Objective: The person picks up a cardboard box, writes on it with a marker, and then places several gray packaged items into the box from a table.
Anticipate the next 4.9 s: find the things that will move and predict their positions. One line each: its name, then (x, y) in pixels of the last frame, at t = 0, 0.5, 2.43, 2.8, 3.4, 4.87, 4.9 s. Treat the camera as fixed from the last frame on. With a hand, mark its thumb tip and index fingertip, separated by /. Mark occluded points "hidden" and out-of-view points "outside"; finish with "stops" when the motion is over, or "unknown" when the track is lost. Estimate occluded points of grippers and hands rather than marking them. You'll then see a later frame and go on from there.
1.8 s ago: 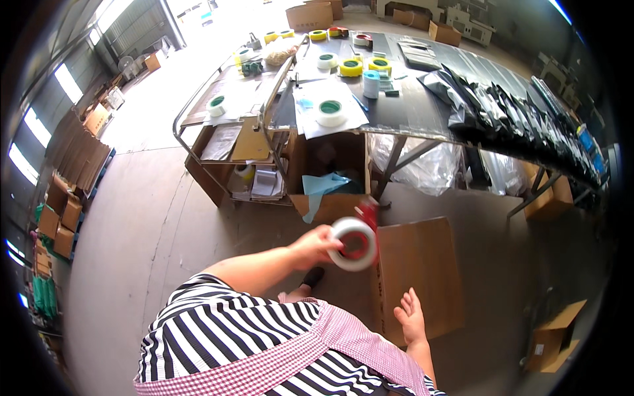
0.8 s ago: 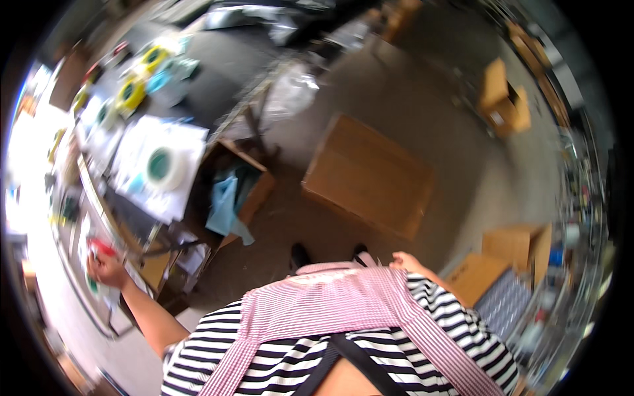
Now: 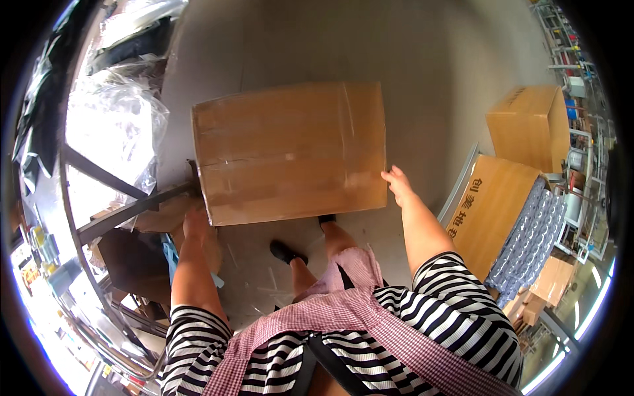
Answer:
large sealed cardboard box: (289, 153) (306, 116) (252, 70) stops
white shipping label: hidden hidden hidden (110, 333) (115, 356) (81, 337) (80, 333)
left hand: (208, 223)/(202, 218) (230, 217)/(236, 218) (132, 340)/(131, 339) (116, 322)/(111, 328) (122, 350)/(114, 347) (78, 335)/(81, 328) (77, 330)/(80, 323)
right hand: (382, 171)/(392, 166) (390, 142)/(409, 94) (192, 228)/(174, 213) (119, 328)/(111, 334) (119, 315)/(113, 322) (74, 332)/(76, 328) (71, 328)/(73, 325)

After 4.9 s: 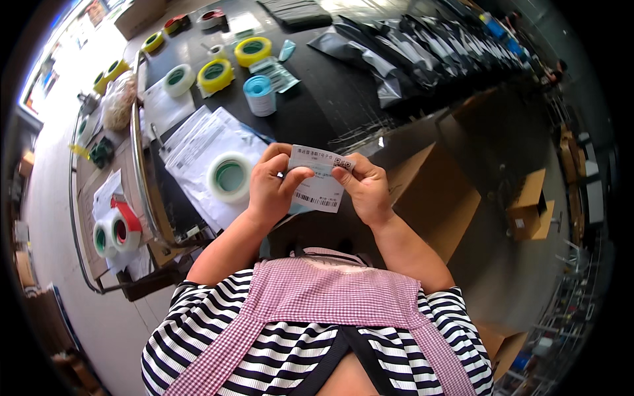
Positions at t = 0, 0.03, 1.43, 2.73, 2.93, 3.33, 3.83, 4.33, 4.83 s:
white shipping label: (318, 179) (328, 180) (426, 211) (429, 208) stops
light blue label backing paper: hidden hidden (417, 241) (387, 225) (390, 227) (375, 226) (264, 220) hidden hidden
left hand: (313, 172)/(301, 169) (324, 173)/(312, 170) (418, 232)/(420, 229) (386, 217)/(387, 214) (388, 217)/(390, 215) (364, 217)/(366, 214) (280, 229)/(272, 226) (291, 223)/(288, 215) (170, 146)/(166, 143)
right hand: (332, 173)/(332, 174) (343, 172)/(341, 173) (428, 212)/(429, 210) (398, 205)/(414, 190) (403, 215)/(408, 197) (419, 240)/(416, 233) (419, 226)/(416, 218) (330, 140)/(321, 132) (250, 174)/(240, 169)

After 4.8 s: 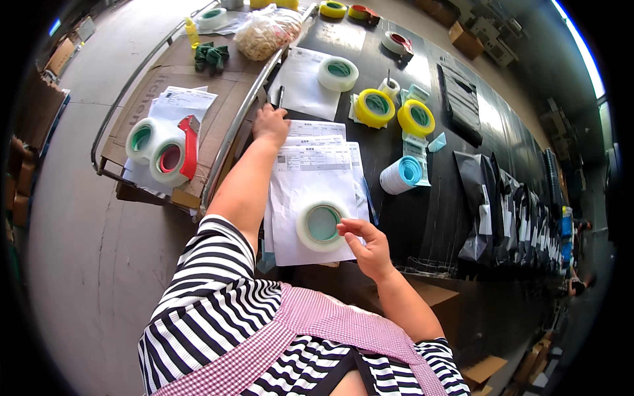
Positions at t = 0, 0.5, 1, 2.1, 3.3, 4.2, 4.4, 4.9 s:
large sealed cardboard box: (428, 299) (428, 299) (428, 299) (428, 299) (434, 346) (426, 340) stops
black marker: (279, 100) (402, 282) (423, 325) (400, 388) (422, 377) (412, 348) stops
left hand: (287, 121)/(284, 114) (373, 284)/(383, 275) (391, 322)/(384, 311) (377, 307)/(376, 298) (386, 311)/(380, 304) (399, 312)/(392, 301) stops
right hand: (346, 236)/(342, 223) (396, 282)/(389, 277) (418, 321)/(410, 318) (396, 384)/(398, 385) (411, 373)/(413, 367) (392, 338)/(396, 340) stops

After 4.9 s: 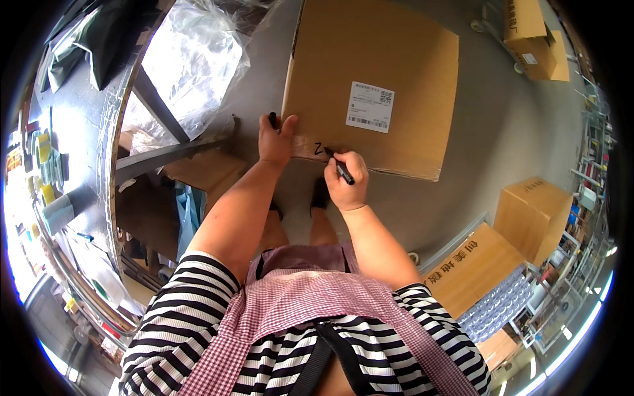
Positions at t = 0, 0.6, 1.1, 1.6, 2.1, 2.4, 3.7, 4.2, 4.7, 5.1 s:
black marker: (340, 166) (353, 163) (354, 169) (356, 165) (356, 167) (358, 167) (361, 176) (367, 172) (366, 174) (376, 171)
right hand: (333, 161)/(338, 158) (345, 157)/(353, 154) (344, 164)/(348, 161) (349, 160)/(355, 157) (348, 162)/(353, 159) (349, 162)/(355, 159) (354, 168)/(359, 168) (361, 164)/(365, 161) (360, 167)/(365, 165) (368, 165)/(373, 163)

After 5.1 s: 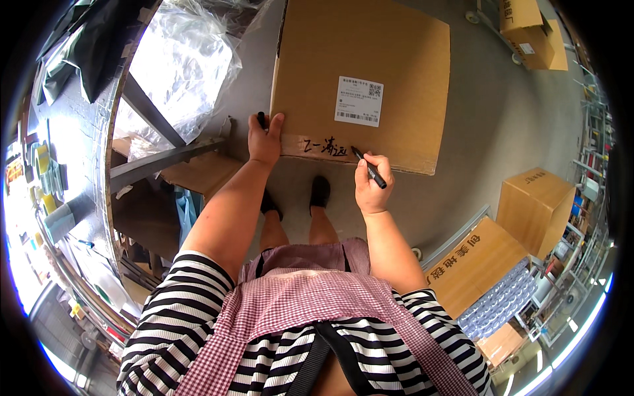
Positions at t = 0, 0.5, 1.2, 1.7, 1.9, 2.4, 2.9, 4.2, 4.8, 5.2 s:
right hand: (361, 162)/(366, 160) (360, 160)/(366, 157) (360, 159)/(366, 157) (360, 157)/(366, 155) (362, 158)/(369, 156) (362, 161)/(368, 160) (363, 163)/(369, 161) (361, 168)/(366, 166) (370, 165)/(375, 163) (373, 163)/(379, 162)

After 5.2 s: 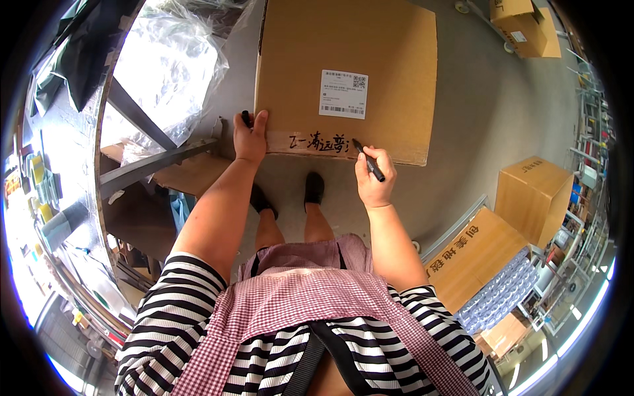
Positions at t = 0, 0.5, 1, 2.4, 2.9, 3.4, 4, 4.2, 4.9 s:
black marker: (369, 161) (371, 163) (371, 170) (381, 167) (379, 173) (386, 166) (388, 172) (400, 168) (406, 167)
right hand: (362, 156)/(368, 154) (362, 157)/(368, 156) (364, 161)/(369, 160) (373, 159)/(378, 158) (372, 165)/(376, 164) (379, 158)/(384, 156) (381, 164)/(386, 162) (390, 162)/(395, 160) (398, 159)/(402, 159)

